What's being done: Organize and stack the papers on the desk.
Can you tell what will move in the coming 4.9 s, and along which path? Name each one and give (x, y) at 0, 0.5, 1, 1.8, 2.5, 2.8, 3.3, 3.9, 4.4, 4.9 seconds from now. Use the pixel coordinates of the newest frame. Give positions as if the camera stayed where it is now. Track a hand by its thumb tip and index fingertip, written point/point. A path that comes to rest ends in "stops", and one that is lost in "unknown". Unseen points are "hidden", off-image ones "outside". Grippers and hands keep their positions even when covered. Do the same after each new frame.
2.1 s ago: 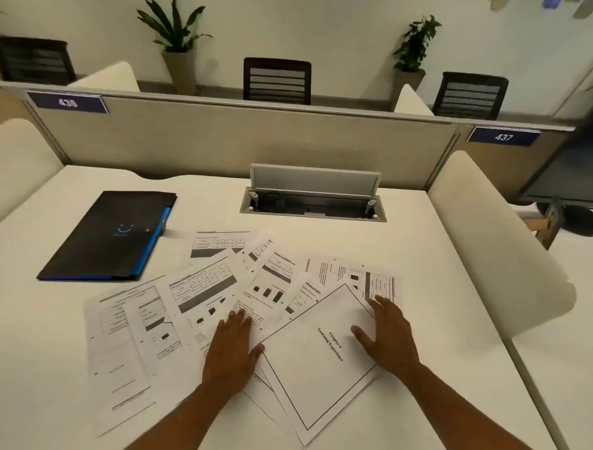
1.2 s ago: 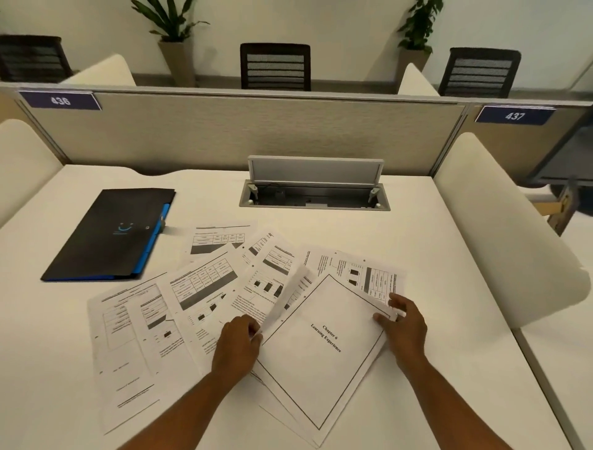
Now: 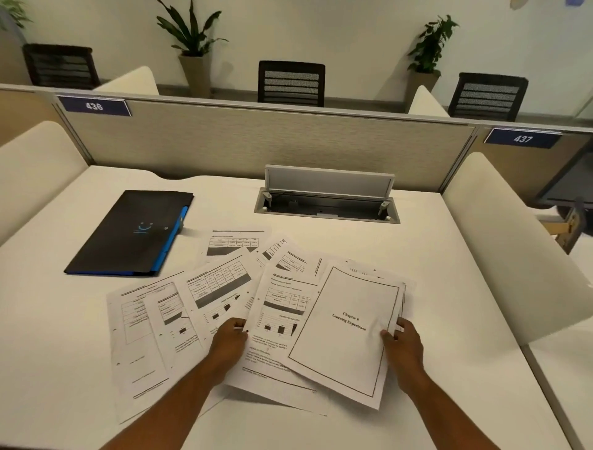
paper stack with bordered chapter title page: (347, 329) (300, 338) (297, 320) (300, 290) (257, 330) (247, 332) (240, 352) (232, 329) (247, 329) (263, 335)
printed sheet with three-bar chart and text: (366, 275) (366, 275) (366, 275) (366, 275) (351, 299) (327, 310) (302, 289) (273, 340) (268, 351) (281, 361)
left hand: (243, 330)/(252, 325) (268, 338)/(261, 321) (260, 330)/(256, 305) (269, 301)/(255, 282) (220, 335)/(211, 324) (210, 330)/(201, 319) (207, 338)/(214, 331) (200, 318)/(205, 305) (219, 308)/(220, 292) (231, 312)/(236, 299)
right hand: (384, 332)/(394, 319) (337, 327)/(342, 314) (320, 319)/(327, 308) (324, 302)/(337, 285) (348, 328)/(358, 313) (341, 317)/(348, 310) (311, 312)/(329, 294) (290, 312)/(298, 278) (290, 309)/(296, 289) (294, 324)/(314, 302)

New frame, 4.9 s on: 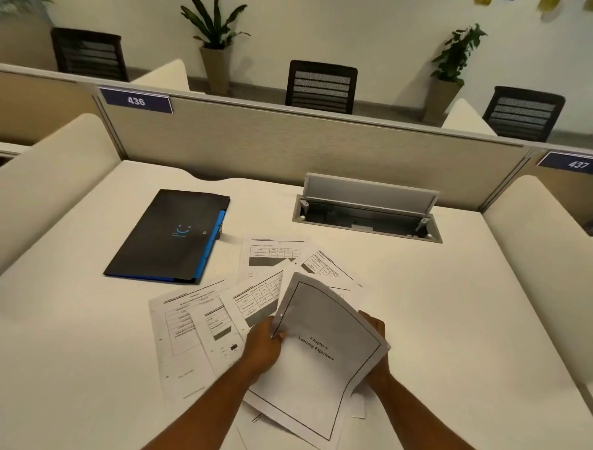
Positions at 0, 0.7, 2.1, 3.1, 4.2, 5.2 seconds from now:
paper stack with bordered chapter title page: (313, 357) (323, 352) (358, 312) (344, 305) (332, 293) (335, 316)
printed sheet with three-bar chart and text: (357, 399) (299, 286) (314, 249) hidden hidden hidden
left hand: (283, 331)/(287, 317) (291, 330)/(294, 324) (307, 304)/(290, 285) (316, 288)/(302, 277) (281, 288)/(268, 283) (283, 298)/(269, 286)
right hand: (343, 346)/(362, 324) (377, 324)/(364, 327) (392, 319)/(394, 303) (367, 309)/(383, 296) (380, 314)/(382, 296) (380, 320)/(389, 304)

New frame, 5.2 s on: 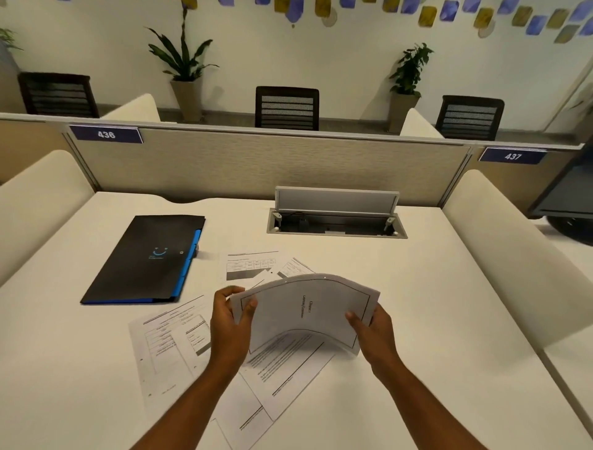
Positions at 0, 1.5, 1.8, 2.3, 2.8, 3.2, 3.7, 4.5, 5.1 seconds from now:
paper stack with bordered chapter title page: (305, 311) (311, 310) (311, 316) (306, 279) (317, 283) (313, 283) (313, 287) (311, 290) (318, 281)
left hand: (254, 299)/(241, 289) (269, 312)/(243, 296) (270, 325)/(240, 308) (276, 309)/(254, 303) (267, 293)/(246, 274) (274, 263)/(268, 252) (274, 267)/(267, 252) (274, 280)/(269, 265) (280, 276)/(273, 259)
right hand: (348, 310)/(355, 295) (351, 311)/(357, 304) (351, 321)/(357, 312) (339, 302)/(344, 300) (348, 288)/(351, 277) (348, 278)/(350, 268) (345, 273)/(352, 263) (345, 271)/(378, 234) (346, 276)/(351, 270)

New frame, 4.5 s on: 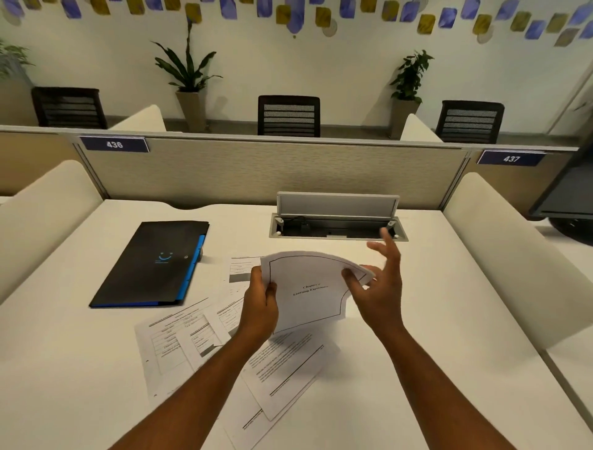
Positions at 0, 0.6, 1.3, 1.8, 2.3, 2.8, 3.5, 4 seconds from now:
paper stack with bordered chapter title page: (310, 290) (318, 282) (311, 296) (314, 312) (334, 330) (345, 336) (360, 342) (329, 339)
printed sheet with wide table and four-bar chart: (267, 353) (267, 353) (267, 353) (267, 353) (274, 326) (274, 325) (265, 325) (252, 339)
printed sheet with table and two chart rows: (244, 269) (244, 269) (244, 269) (244, 269) (244, 269) (286, 263) stops
left hand: (275, 282)/(270, 266) (281, 277)/(274, 261) (272, 301)/(269, 289) (273, 309)/(271, 297) (270, 338)/(258, 334) (266, 351)/(233, 323) (253, 349)/(237, 341) (251, 349)/(247, 343)
right hand: (343, 272)/(375, 236) (344, 277)/(349, 271) (342, 303)/(344, 291) (340, 312)/(342, 301) (361, 334)/(358, 325) (371, 341)/(368, 333) (385, 352)/(384, 343) (355, 346)/(352, 339)

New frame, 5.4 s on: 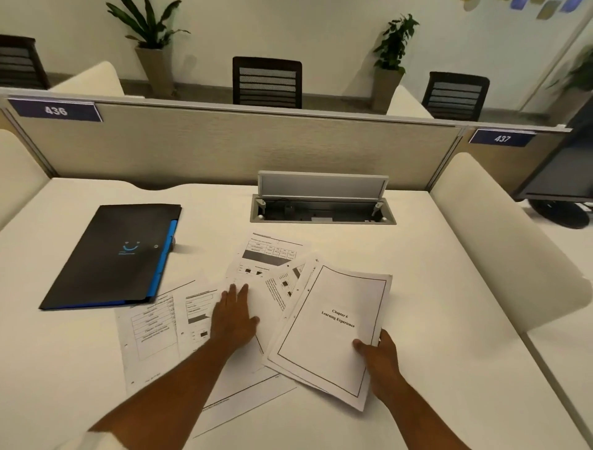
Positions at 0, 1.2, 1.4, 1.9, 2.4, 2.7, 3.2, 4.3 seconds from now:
paper stack with bordered chapter title page: (335, 329) (325, 327) (324, 330) (323, 313) (327, 267) (308, 296) (309, 296) (299, 270)
printed sheet with chart and paragraph: (283, 289) (262, 321) (268, 317) hidden hidden hidden hidden hidden
printed sheet with table and two chart rows: (266, 260) (279, 360) stops
left hand: (258, 315)/(243, 286) (275, 344)/(275, 333) (276, 325)/(271, 326) (275, 335)/(268, 310) (267, 275)/(270, 266) (266, 279)/(265, 266) (266, 277)/(262, 263) (242, 274)/(226, 263)
right hand: (355, 344)/(362, 330) (341, 353)/(351, 354) (343, 362)/(350, 359) (341, 339)/(345, 328) (344, 299)/(353, 280) (339, 289)/(346, 275) (341, 284)/(359, 268) (361, 296)/(363, 284)

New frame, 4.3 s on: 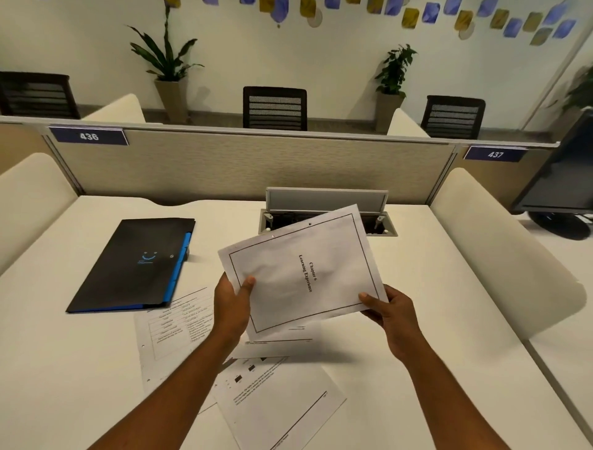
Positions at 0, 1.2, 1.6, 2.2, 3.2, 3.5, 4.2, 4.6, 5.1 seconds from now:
paper stack with bordered chapter title page: (304, 273) (302, 303) (306, 305) (327, 297) (364, 300) (371, 314) (353, 320) (334, 327) (305, 338)
printed sheet with table and two chart rows: (283, 341) (283, 341) (283, 341) (283, 341) (283, 341) (283, 341) (278, 307) (268, 325) (241, 329)
printed sheet with large text table: (174, 334) (174, 334) (174, 334) (174, 334) (174, 334) (166, 345) (161, 347) stops
printed sheet with chart and blank lower half: (269, 390) (269, 390) (269, 390) (269, 390) (268, 391) (252, 387) (231, 401) stops
left hand: (251, 275)/(237, 267) (264, 298)/(253, 289) (269, 289)/(251, 279) (267, 294)/(248, 280) (276, 342)/(253, 329) (256, 344)/(237, 331) (255, 339)/(228, 330) (264, 358)/(255, 346) (250, 342)/(242, 335)
right hand: (361, 297)/(363, 286) (357, 301)/(355, 271) (358, 303)/(407, 284) (352, 296)/(359, 286) (387, 329)/(391, 320) (394, 341)/(397, 332) (377, 343)/(378, 330) (358, 346)/(358, 338) (331, 351)/(329, 346)

